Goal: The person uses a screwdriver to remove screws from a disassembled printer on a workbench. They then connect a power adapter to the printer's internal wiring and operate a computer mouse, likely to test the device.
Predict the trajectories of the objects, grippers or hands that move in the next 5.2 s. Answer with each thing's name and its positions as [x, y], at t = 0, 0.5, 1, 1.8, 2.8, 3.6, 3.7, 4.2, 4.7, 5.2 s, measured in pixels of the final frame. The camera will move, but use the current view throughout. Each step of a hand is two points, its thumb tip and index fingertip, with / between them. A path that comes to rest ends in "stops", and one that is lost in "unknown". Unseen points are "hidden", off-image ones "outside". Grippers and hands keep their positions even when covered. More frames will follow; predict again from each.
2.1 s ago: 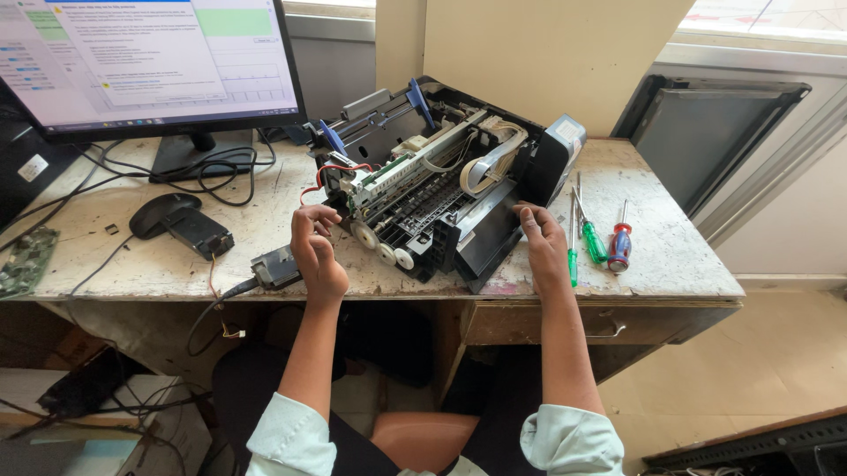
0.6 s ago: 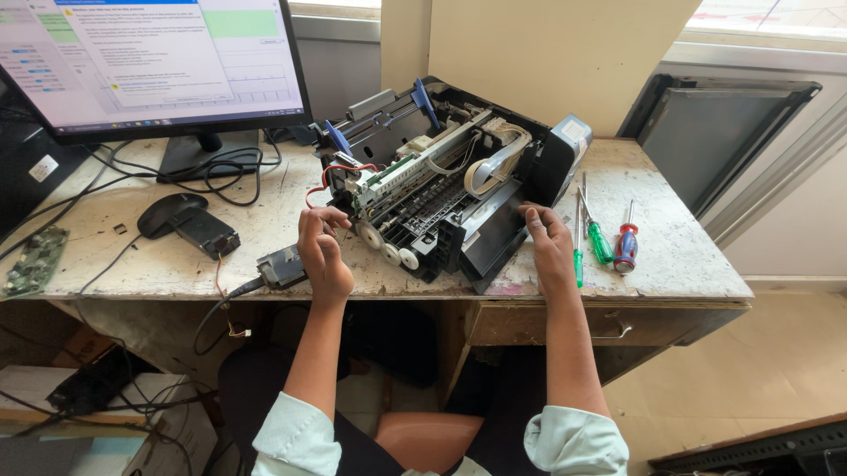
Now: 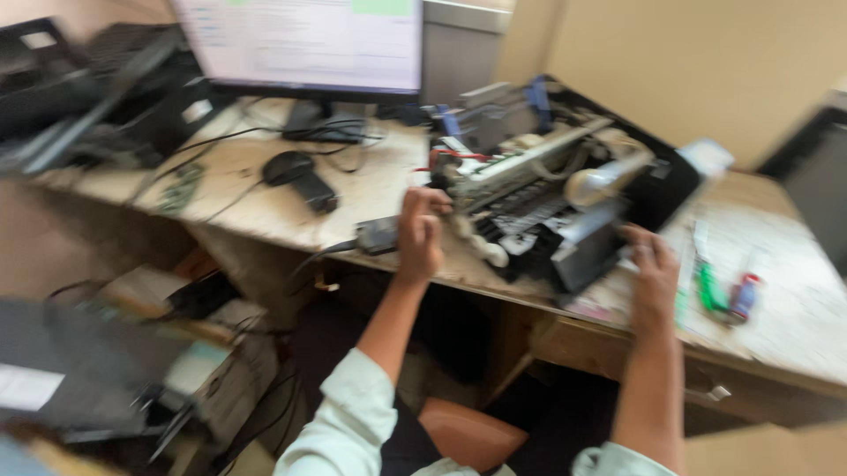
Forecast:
black USB cable: hidden hidden hidden hidden hidden [257, 305] [216, 322] [327, 363] [334, 373] [441, 305]
left hand: [429, 214]/[445, 204] [409, 219]/[431, 202] [418, 228]/[438, 208] [324, 389]/[326, 388] [330, 328]/[321, 328] [258, 326]/[261, 320] [238, 329]/[238, 322] [246, 390]/[244, 382] [164, 348]/[176, 324] [283, 379]/[289, 331]
right hand: [638, 235]/[626, 229] [607, 249]/[598, 246] [482, 298]/[480, 286] [278, 362]/[279, 364] [283, 342]/[285, 348] [240, 313]/[242, 307] [228, 321]/[223, 316] [345, 326]/[336, 299] [497, 340]/[493, 295] [442, 375]/[435, 352]

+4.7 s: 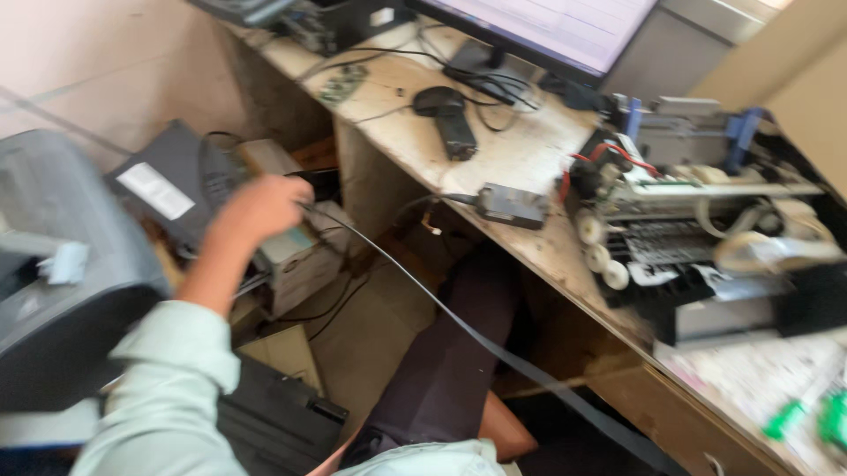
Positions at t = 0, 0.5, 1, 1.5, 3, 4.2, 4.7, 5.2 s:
disassembled printer: [708, 225] [708, 225] [708, 225] [708, 225] [771, 272] [763, 269] [751, 266] [773, 259]
black USB cable: [447, 311] [586, 308] [548, 319] [328, 238] [502, 261] [506, 261] [499, 263] [510, 260]
left hand: [291, 215]/[306, 200] [407, 293]/[424, 254] [516, 384]/[542, 313] [325, 144]/[335, 166] [647, 278]/[653, 271] [663, 272]/[660, 258] [663, 274]/[666, 259] [519, 171]/[522, 163]
right hand: [697, 368]/[705, 321] [568, 366]/[573, 342] [544, 406]/[559, 394] [673, 308]/[729, 312] [842, 388]/[820, 370] [835, 386]/[821, 367] [832, 383]/[812, 368] [827, 384]/[827, 376]

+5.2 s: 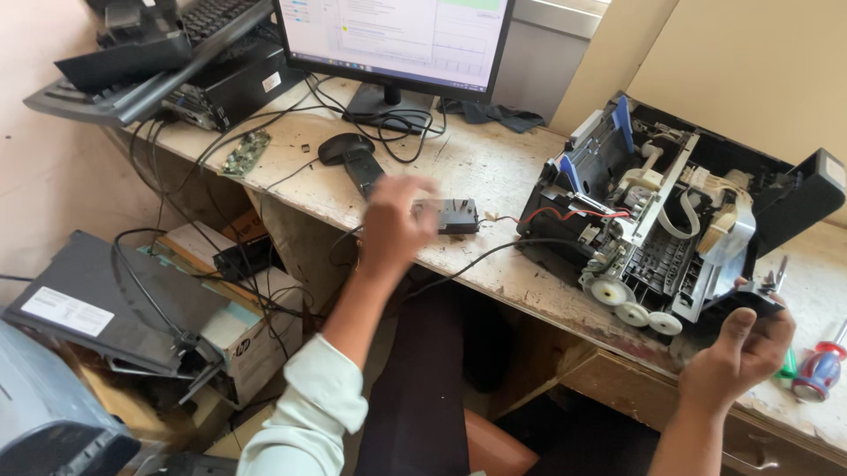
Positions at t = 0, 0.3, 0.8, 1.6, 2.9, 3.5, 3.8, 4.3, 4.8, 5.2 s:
black computer mouse: [345, 147] [345, 147] [308, 137] [306, 171] [304, 166] [310, 166] [307, 164] [308, 165] [301, 164] [299, 164]
left hand: [429, 196]/[431, 188] [322, 167]/[312, 129] [307, 154]/[295, 118] [287, 192]/[305, 148] [326, 177]/[308, 149] [333, 173]/[314, 150] [330, 172]/[309, 147] [328, 172]/[308, 149] [324, 167]/[305, 144] [321, 170]/[301, 149]
right hand: [747, 311]/[748, 303] [739, 318]/[739, 318] [736, 314]/[741, 315] [729, 313]/[739, 316] [734, 335]/[772, 344] [484, 381]/[485, 384] [471, 388]/[477, 390] [429, 347]/[437, 348] [368, 204]/[376, 194] [371, 206]/[380, 206]

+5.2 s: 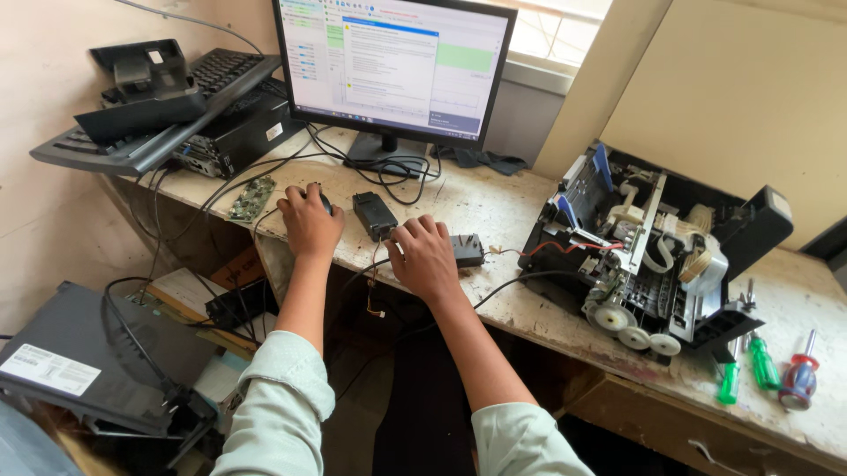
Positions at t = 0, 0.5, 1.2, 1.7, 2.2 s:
left hand: [334, 209]/[315, 190] [336, 208]/[317, 191] [345, 205]/[323, 188] stops

